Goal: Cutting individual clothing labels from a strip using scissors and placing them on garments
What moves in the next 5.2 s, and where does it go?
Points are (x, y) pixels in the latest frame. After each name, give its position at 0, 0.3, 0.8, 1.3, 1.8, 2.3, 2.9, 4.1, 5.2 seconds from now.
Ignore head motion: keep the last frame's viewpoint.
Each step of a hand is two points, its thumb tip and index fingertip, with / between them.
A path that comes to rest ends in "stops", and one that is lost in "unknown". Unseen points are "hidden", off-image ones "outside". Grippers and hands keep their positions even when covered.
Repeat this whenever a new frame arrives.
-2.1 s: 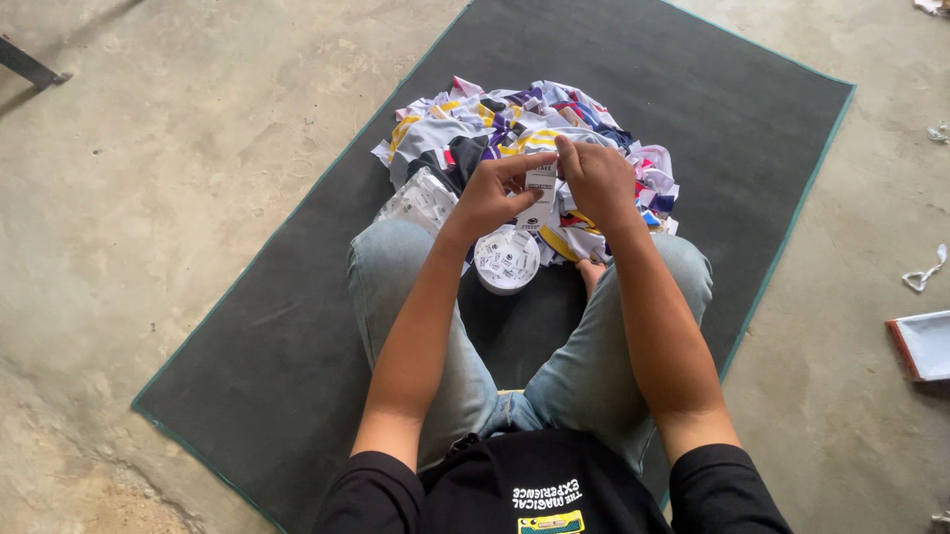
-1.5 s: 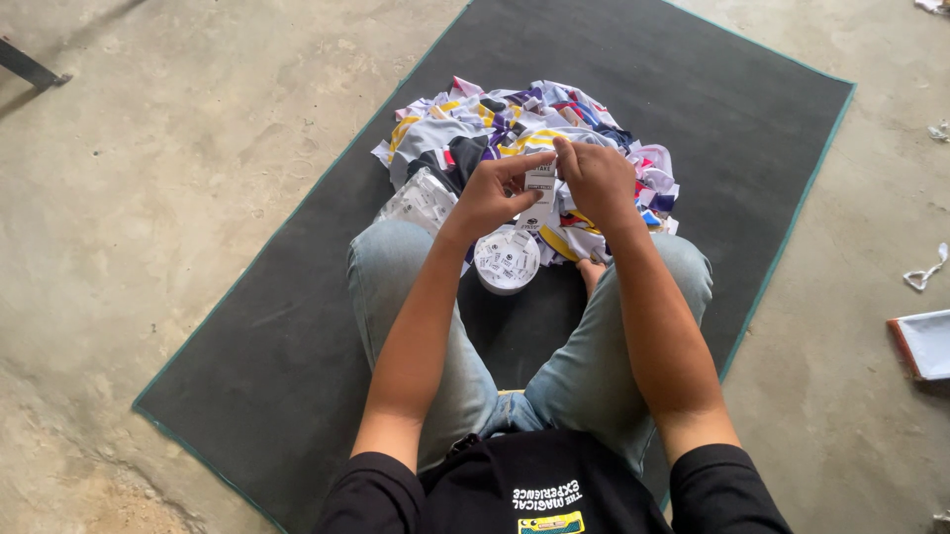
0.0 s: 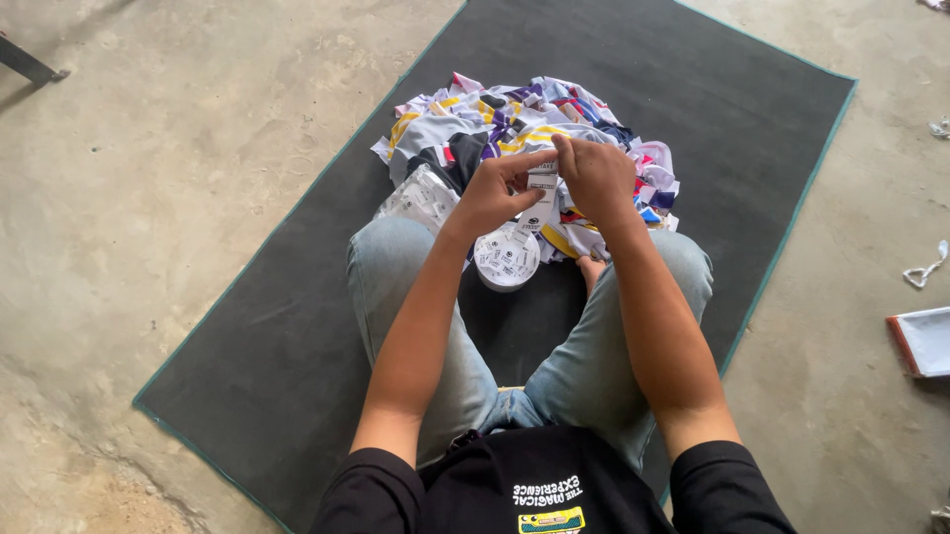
white printed label strip: (539, 196) (529, 185) (514, 172) (527, 178) (536, 172) (535, 172) (534, 161) (505, 162) (548, 187)
black and red thread snips: (563, 169) (573, 155) (558, 187) (554, 179) (558, 169) (559, 169) (555, 159) (526, 170) (584, 161)
left hand: (543, 193)/(553, 147) (536, 179)/(541, 129) (513, 157)/(500, 120) (499, 141)/(491, 118) (493, 138)/(494, 118) (490, 137)/(490, 119) (485, 136)/(488, 118) (505, 147)/(497, 111) (561, 217)/(551, 183)
right hand: (558, 135)/(567, 172) (583, 118)/(562, 161) (547, 144)/(526, 162) (544, 145)/(527, 162) (552, 134)/(539, 158) (551, 134)/(541, 158) (551, 125)/(546, 151) (514, 159)/(518, 178) (558, 130)/(534, 158)

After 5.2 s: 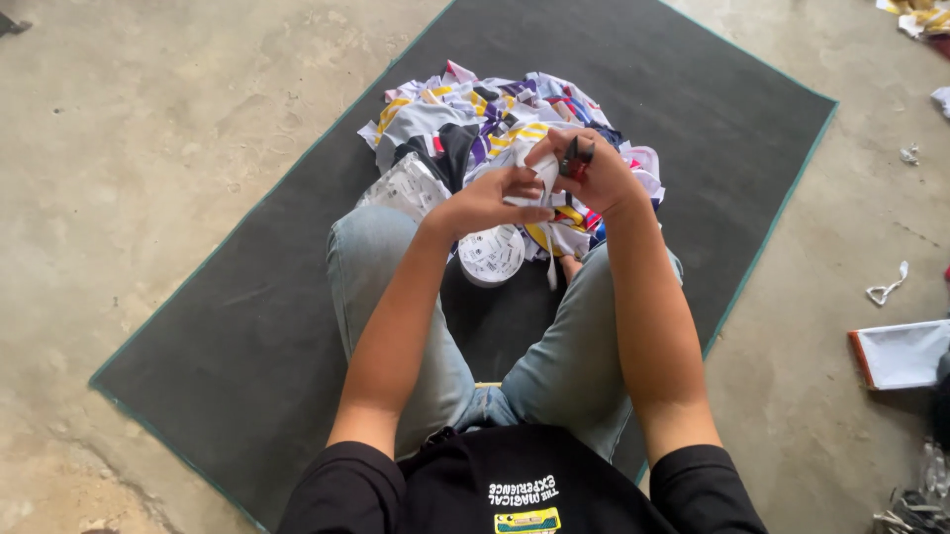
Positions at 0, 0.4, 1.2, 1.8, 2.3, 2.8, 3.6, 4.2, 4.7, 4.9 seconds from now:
white printed label strip: (539, 184) (531, 178) (491, 159) (483, 130) (496, 129) (519, 197) (508, 186) (506, 183) (503, 208) (504, 210)
black and red thread snips: (576, 160) (566, 172) (556, 167) (537, 177) (584, 132) (536, 185) (536, 187) (545, 189) (541, 180) (540, 176)
left hand: (550, 215)/(541, 180) (532, 169)/(511, 183) (467, 134)/(464, 143) (452, 124)/(469, 145) (450, 175)/(449, 178) (519, 217)/(515, 177) (516, 192)/(500, 170) (484, 178)/(493, 143) (476, 167)/(475, 189) (474, 164)/(477, 187)
right hand: (553, 127)/(526, 153) (534, 150)/(526, 167) (531, 153)/(525, 158) (510, 158)/(499, 149) (575, 105)/(560, 126) (512, 170)/(513, 187) (512, 173)/(505, 168) (512, 172)/(510, 171) (522, 154)/(519, 143) (516, 163)/(509, 153)

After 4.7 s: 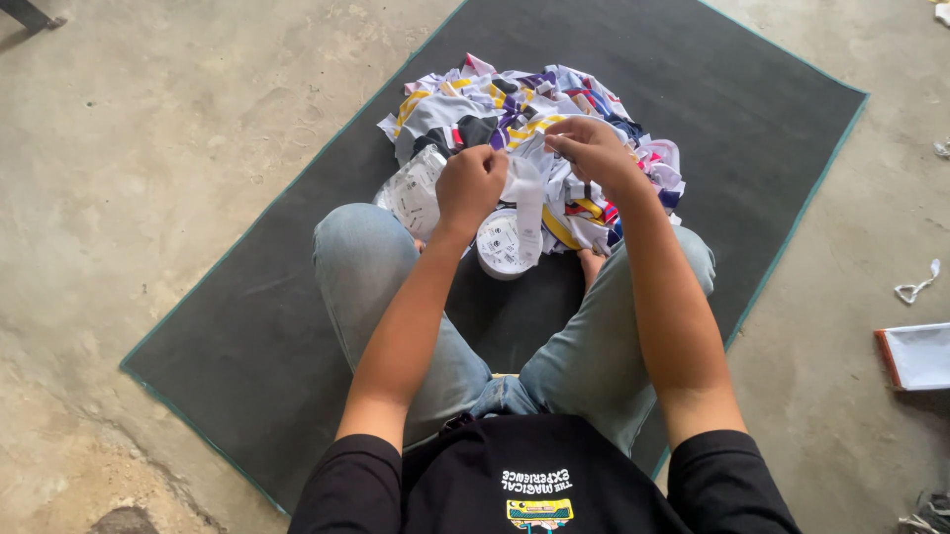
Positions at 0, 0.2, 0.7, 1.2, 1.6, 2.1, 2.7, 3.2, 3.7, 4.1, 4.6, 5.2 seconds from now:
white printed label strip: (527, 196) (528, 198) (520, 164) (493, 176) (516, 160) (558, 132) (587, 161) (503, 166) (492, 173) (497, 168) (514, 164) (523, 174)
black and red thread snips: (566, 167) (565, 163) (575, 163) (574, 194) (580, 166) (642, 116) (689, 115) (593, 126) (560, 131) (572, 140) (566, 144) (547, 160)
left hand: (501, 154)/(499, 177) (499, 151)/(501, 174) (502, 142)/(507, 147) (471, 126)/(476, 124) (521, 148)/(523, 135) (541, 170)/(546, 177) (540, 210)/(548, 211) (509, 149)/(520, 135) (496, 144)/(490, 129) (504, 151)/(500, 125) (526, 164)/(517, 113) (532, 170)/(522, 122)
right hand: (548, 141)/(545, 131) (542, 150)/(534, 140) (549, 142)/(533, 131) (534, 185)/(520, 194) (554, 145)/(528, 132) (631, 86)/(614, 67) (704, 84)/(679, 86) (605, 82)/(573, 123) (554, 148)/(546, 146) (567, 125)/(560, 153) (590, 124)/(578, 130) (569, 133)/(557, 127)

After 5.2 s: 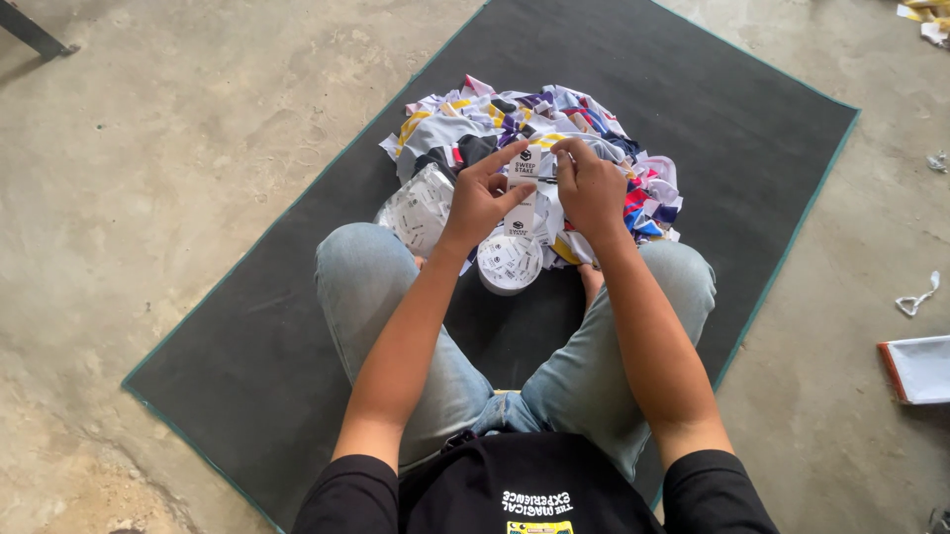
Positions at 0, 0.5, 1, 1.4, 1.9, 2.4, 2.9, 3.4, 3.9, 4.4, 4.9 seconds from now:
white printed label strip: (522, 193) (524, 196) (523, 196) (523, 196) (523, 198) (523, 198) (527, 199) (524, 196) (515, 192) (544, 209) (491, 168)
black and red thread snips: (546, 179) (545, 182) (543, 182) (543, 182) (543, 182) (540, 181) (537, 183) (536, 182) (546, 242) (586, 279) (533, 323)
left hand: (531, 189)/(521, 144) (531, 193)/(523, 147) (534, 193)/(524, 147) (533, 192)/(523, 145) (533, 192)/(523, 145) (536, 191)/(524, 143) (537, 193)/(529, 144) (535, 192)/(525, 146) (520, 182)/(508, 146) (546, 192)/(537, 154) (491, 157)/(492, 149)
right hand: (567, 154)/(556, 148) (562, 155)/(554, 149) (562, 152)/(553, 151) (561, 152)/(554, 154) (561, 152)/(558, 156) (559, 153)/(558, 154) (551, 155)/(555, 158) (552, 154)/(553, 157) (537, 219)/(528, 215) (572, 254)/(557, 248) (527, 306)/(544, 307)

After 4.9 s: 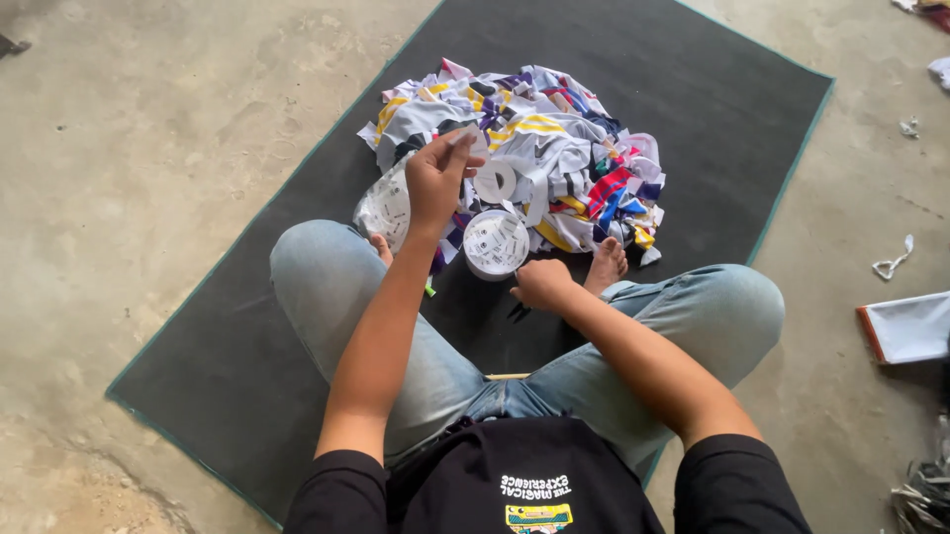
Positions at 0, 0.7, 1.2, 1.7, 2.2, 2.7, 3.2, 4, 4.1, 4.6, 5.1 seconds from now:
white printed label strip: (469, 151) (431, 215) (439, 213) (449, 224) (449, 225) (458, 182) (547, 157) (526, 158) (521, 161) (533, 176) (529, 160)
black and red thread snips: (521, 307) (545, 340) (512, 284) (514, 269) (512, 293) (541, 232) (591, 135) (569, 147) (561, 151) (580, 141) (604, 143)
left hand: (469, 140)/(469, 131) (374, 187)/(379, 186) (418, 170)/(413, 168) (438, 217)/(423, 220) (445, 221)/(435, 221) (453, 172)/(445, 153) (541, 183)/(512, 114) (528, 163)/(527, 151) (523, 167)/(523, 159) (527, 210)/(526, 205) (507, 184)/(512, 173)
right hand: (513, 290)/(531, 291) (535, 328)/(549, 319) (507, 270)/(514, 274) (498, 253)/(497, 242) (501, 278)/(502, 271) (531, 209)/(506, 198) (560, 102)/(525, 92) (541, 110)/(516, 110) (535, 123)/(512, 124) (560, 104)/(533, 107) (609, 86)/(588, 89)

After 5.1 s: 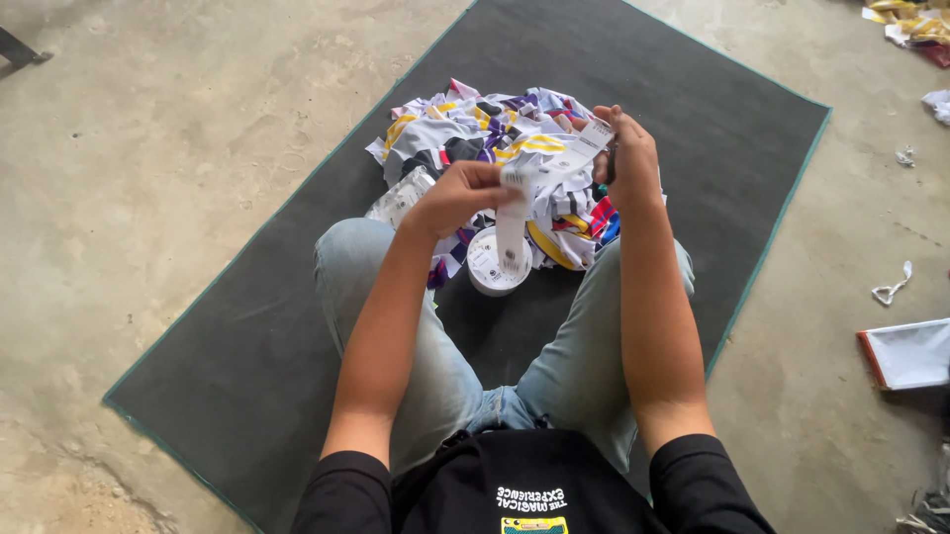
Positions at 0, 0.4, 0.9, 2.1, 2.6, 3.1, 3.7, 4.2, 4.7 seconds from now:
white printed label strip: (537, 175) (491, 173) (489, 183) (503, 182) (507, 188) stops
black and red thread snips: (610, 160) (575, 139) (558, 161) (567, 161) (562, 166) stops
left hand: (517, 196)/(522, 186) (499, 158)/(492, 145) (486, 164)/(466, 140) (514, 178)/(512, 134) (518, 185)/(520, 139) stops
right hand: (616, 106)/(596, 109) (558, 146)/(575, 132) (559, 167)/(545, 166) (542, 143)/(556, 134) (532, 150)/(546, 136) stops

